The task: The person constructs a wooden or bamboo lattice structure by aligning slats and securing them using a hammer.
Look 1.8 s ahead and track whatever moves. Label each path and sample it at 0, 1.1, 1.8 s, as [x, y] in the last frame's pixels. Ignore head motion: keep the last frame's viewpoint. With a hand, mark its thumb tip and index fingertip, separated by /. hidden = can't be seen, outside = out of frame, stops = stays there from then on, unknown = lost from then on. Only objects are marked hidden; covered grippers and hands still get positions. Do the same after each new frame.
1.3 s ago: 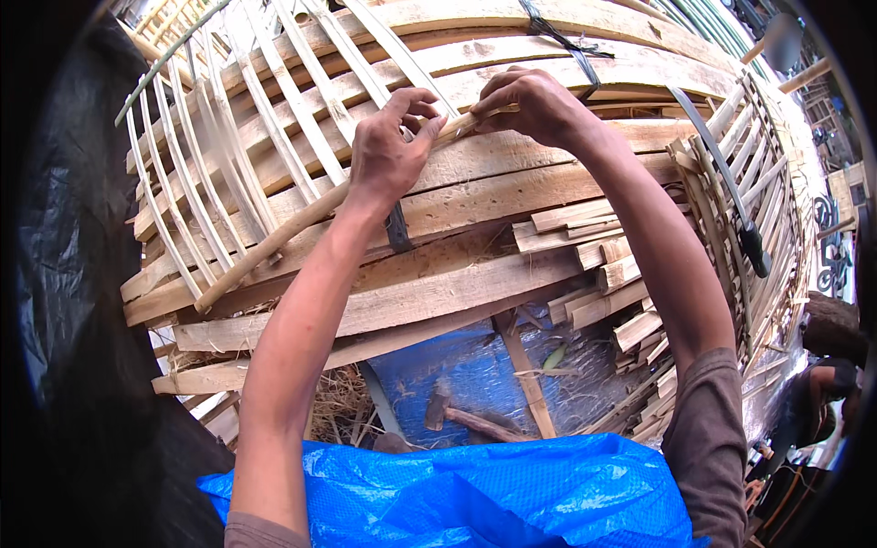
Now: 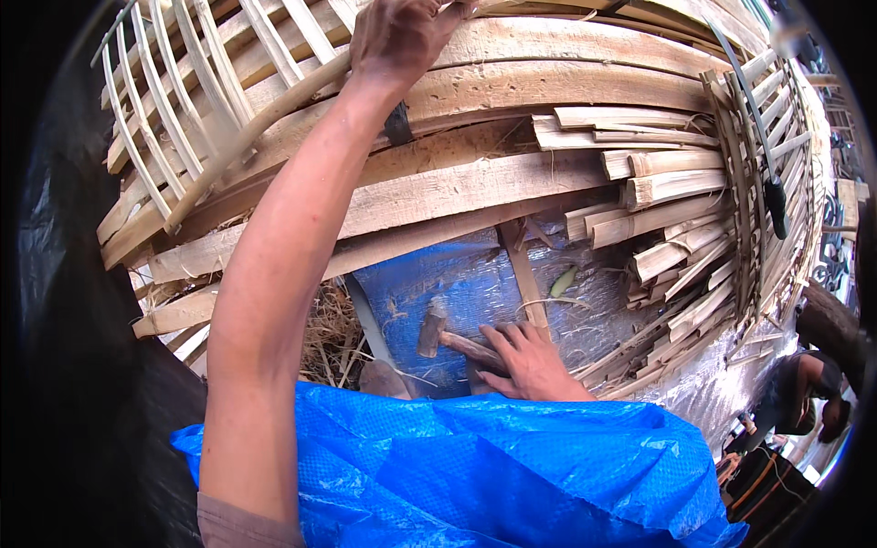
hammer with wooden handle: [473, 349] [554, 35] [544, 35]
right hand: [490, 361]/[487, 327] [535, 69]/[548, 56] [523, 71]/[538, 55]

